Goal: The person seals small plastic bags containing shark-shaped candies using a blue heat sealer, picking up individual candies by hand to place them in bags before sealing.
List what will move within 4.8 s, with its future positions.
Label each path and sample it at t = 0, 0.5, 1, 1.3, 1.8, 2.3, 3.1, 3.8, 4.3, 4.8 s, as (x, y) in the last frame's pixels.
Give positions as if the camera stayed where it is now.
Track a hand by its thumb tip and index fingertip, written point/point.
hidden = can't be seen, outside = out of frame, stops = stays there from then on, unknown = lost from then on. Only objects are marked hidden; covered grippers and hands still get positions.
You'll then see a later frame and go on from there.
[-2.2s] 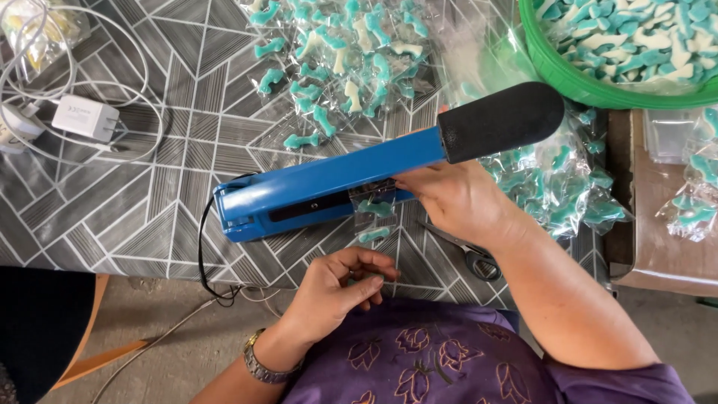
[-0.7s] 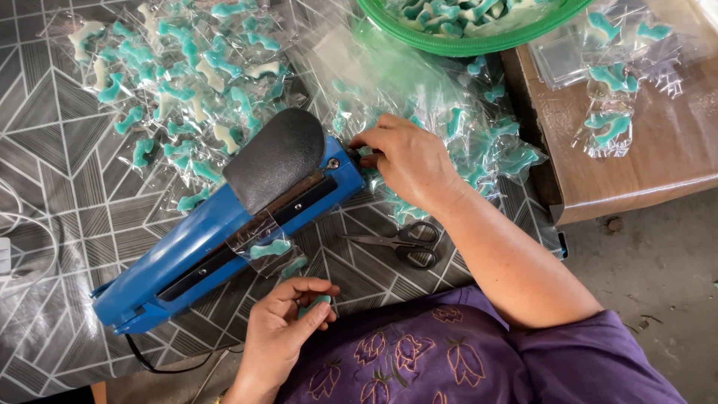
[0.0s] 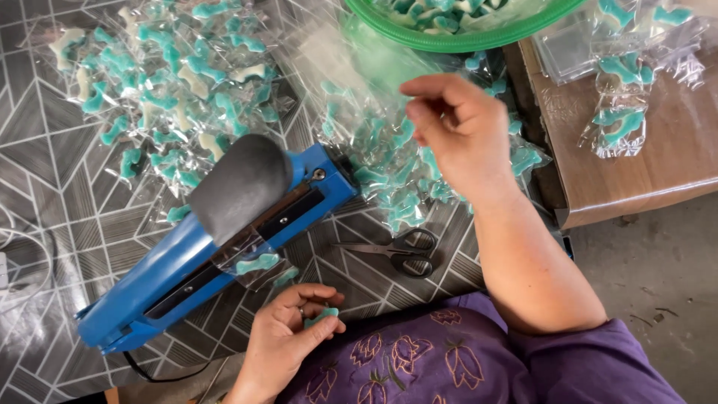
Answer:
clear plastic strip with shark candies: (258, 264) (258, 264) (258, 264) (258, 264) (258, 264) (258, 264) (263, 266) (259, 273) (306, 255) (329, 264)
teal and white shark candy: (322, 318) (356, 301) (361, 300) (348, 317) (336, 327) (330, 335) (308, 348) (265, 337) (298, 290) (335, 288)
left hand: (332, 319)/(334, 293) (373, 304)/(379, 285) (379, 303)/(385, 287) (365, 321)/(370, 301) (355, 331)/(359, 311) (348, 338)/(353, 317) (327, 352)/(331, 332) (275, 337)/(279, 324) (320, 284)/(292, 256) (285, 273)/(289, 256)
right hand: (412, 106)/(405, 91) (417, 113)/(414, 91) (366, 163)/(362, 150) (360, 167)/(349, 151) (365, 156)/(345, 154) (335, 144)/(315, 101) (255, 224)/(244, 203) (266, 254)/(267, 255) (319, 276)/(303, 274) (338, 287)/(333, 277)

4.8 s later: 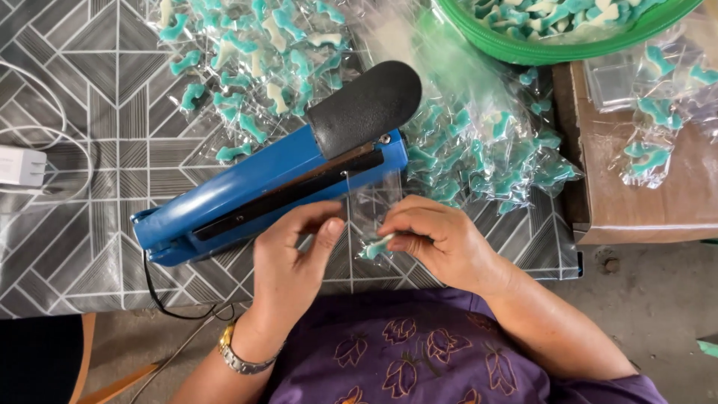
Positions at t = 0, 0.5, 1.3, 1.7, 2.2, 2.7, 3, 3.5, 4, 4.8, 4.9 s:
clear plastic strip with shark candies: (374, 222) (363, 248) (369, 245) (377, 236) (374, 236) (372, 238) (370, 236) (365, 238) (368, 251) stops
teal and white shark candy: (379, 244) (420, 206) (420, 204) (410, 190) (391, 211) (380, 209) (390, 216) (379, 220) (370, 227) (381, 232) (373, 234)
left hand: (339, 217)/(342, 205) (361, 209)/(370, 211) (373, 218)/(372, 222) (384, 223)/(391, 198) (389, 228)/(392, 188) (375, 221)/(382, 188) (390, 248)/(376, 186) (388, 236)/(361, 174) (374, 241)/(381, 211) (372, 242)/(367, 199) (365, 247)/(363, 204)
right hand: (383, 243)/(378, 233) (429, 202)/(423, 187) (433, 210)/(439, 190) (425, 189)/(428, 171) (395, 213)/(405, 206) (378, 226)/(377, 197) (402, 223)/(406, 207) (388, 214)/(395, 218) (376, 221)/(383, 214) (416, 221)/(457, 219) (542, 134)/(553, 123)

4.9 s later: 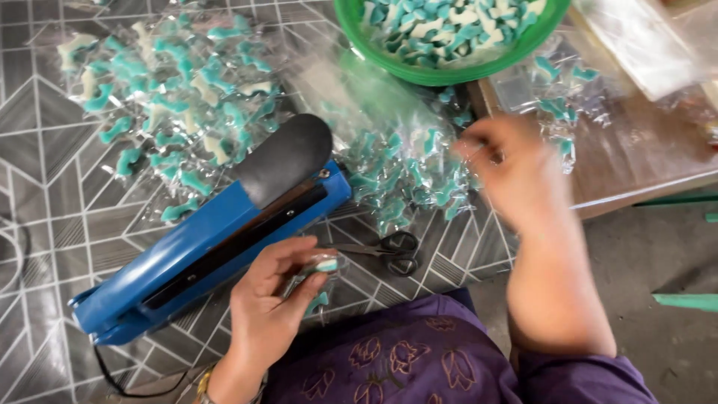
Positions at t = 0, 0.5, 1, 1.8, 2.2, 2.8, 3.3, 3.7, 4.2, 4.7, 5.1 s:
clear plastic strip with shark candies: (320, 281) (325, 275) (326, 281) (322, 271) (310, 283) (313, 289) (311, 281) (313, 286) (307, 286) (286, 282) (275, 279)
teal and white shark candy: (325, 266) (338, 269) (340, 274) (333, 257) (322, 270) (323, 274) (320, 269) (312, 291) (315, 274) (280, 268) (262, 260)
bunch of wrapped shark candies: (561, 110) (557, 111) (415, 63) hidden hidden hidden hidden hidden hidden hidden hidden
left hand: (319, 280)/(311, 240) (332, 284)/(333, 255) (338, 285)/(336, 259) (335, 271)/(299, 228) (334, 280)/(291, 226) (321, 284)/(311, 257) (320, 278)/(293, 236) (318, 264)/(315, 259) (300, 266)/(287, 257) (302, 273)/(306, 264) (273, 257)/(284, 265)
right hand: (458, 147)/(466, 136) (553, 125)/(577, 106) (417, 41)/outside (351, 264)/(345, 221) (338, 265)/(332, 264) (340, 278)/(319, 269) (354, 268)/(341, 230) (312, 281)/(315, 270) (322, 244)/(329, 229) (285, 238)/(291, 225) (270, 334)/(239, 243)

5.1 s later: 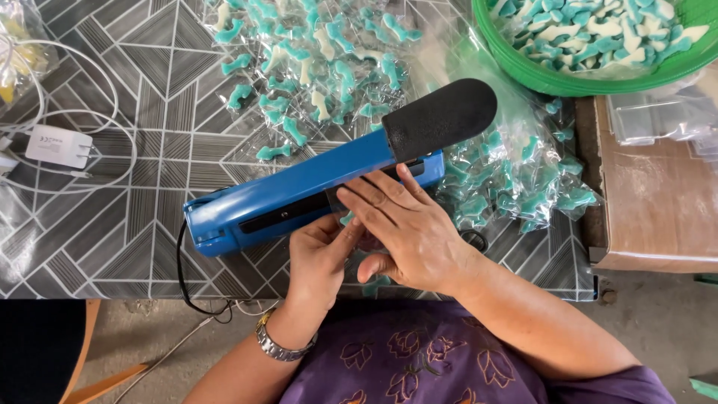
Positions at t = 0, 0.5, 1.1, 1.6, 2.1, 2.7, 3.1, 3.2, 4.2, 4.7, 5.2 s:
teal and white shark candy: (349, 218) (358, 207) (357, 204) stops
left hand: (360, 217)/(367, 229) (360, 220)/(363, 246) (361, 219)/(373, 239) (363, 218)/(380, 241) (368, 225)/(375, 244) (372, 216)/(377, 235) (369, 215)/(376, 234) (371, 214)/(377, 234) (368, 218)/(375, 222) (363, 216)/(378, 224) (355, 218)/(364, 228)
right hand: (351, 286)/(341, 194) (370, 312)/(361, 232) (366, 86)/(382, 45) (373, 103)/(380, 71) (379, 106)/(376, 84) (374, 106)/(378, 109) (378, 105)/(383, 112) (379, 104)/(384, 112) (390, 85)/(393, 92) (551, 115)/(495, 55) (370, 252)/(366, 172)

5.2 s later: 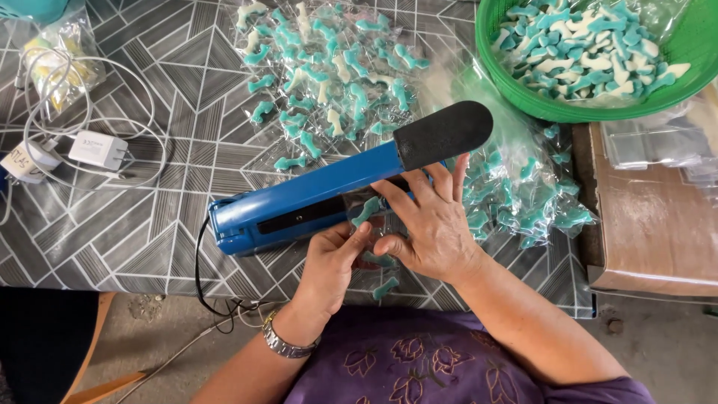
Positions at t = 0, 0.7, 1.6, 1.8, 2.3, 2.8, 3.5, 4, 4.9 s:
clear plastic strip with shark candies: (376, 241) (371, 244) (375, 244) (376, 244) (376, 245) (374, 245) (374, 247) (406, 251) hidden
teal and white shark candy: (366, 211) (361, 217) (368, 213) (369, 214) (368, 214) (365, 216) (372, 224) (407, 236) hidden
left hand: (363, 227)/(371, 238) (373, 220)/(381, 239) (367, 228)/(373, 240) (366, 229)/(374, 242) (366, 232)/(373, 240) (370, 228)/(376, 240) (386, 232)/(394, 237) (408, 256)/(417, 253) (414, 280)/(421, 266)
right hand: (376, 256)/(375, 183) (347, 261)/(347, 194) (383, 182)/(379, 169) (384, 176)/(379, 156) (380, 182)/(377, 174) (364, 186)/(364, 177) (384, 199)/(379, 194) (431, 236)/(418, 218) (465, 84)/(492, 84)

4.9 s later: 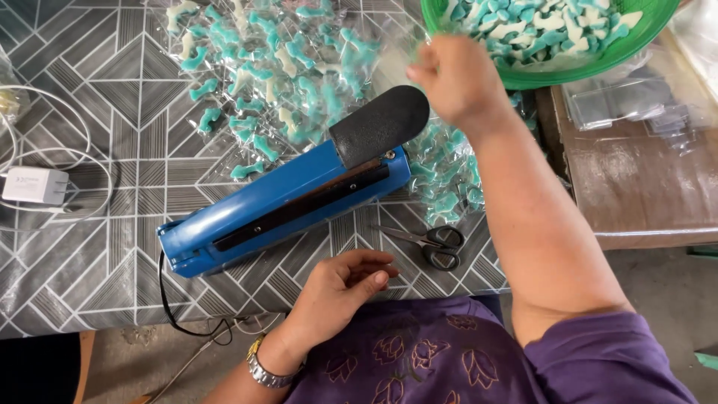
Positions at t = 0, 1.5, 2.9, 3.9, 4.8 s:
clear plastic bag with one candy: hidden (386, 273) (318, 195) (315, 192) (317, 189)
left hand: (386, 277)/(394, 260) (393, 281)/(392, 276) (319, 218)/(336, 222) (320, 217)/(338, 226) (334, 229)/(348, 221)
right hand: (414, 64)/(440, 61) (403, 216)/(401, 219) unknown

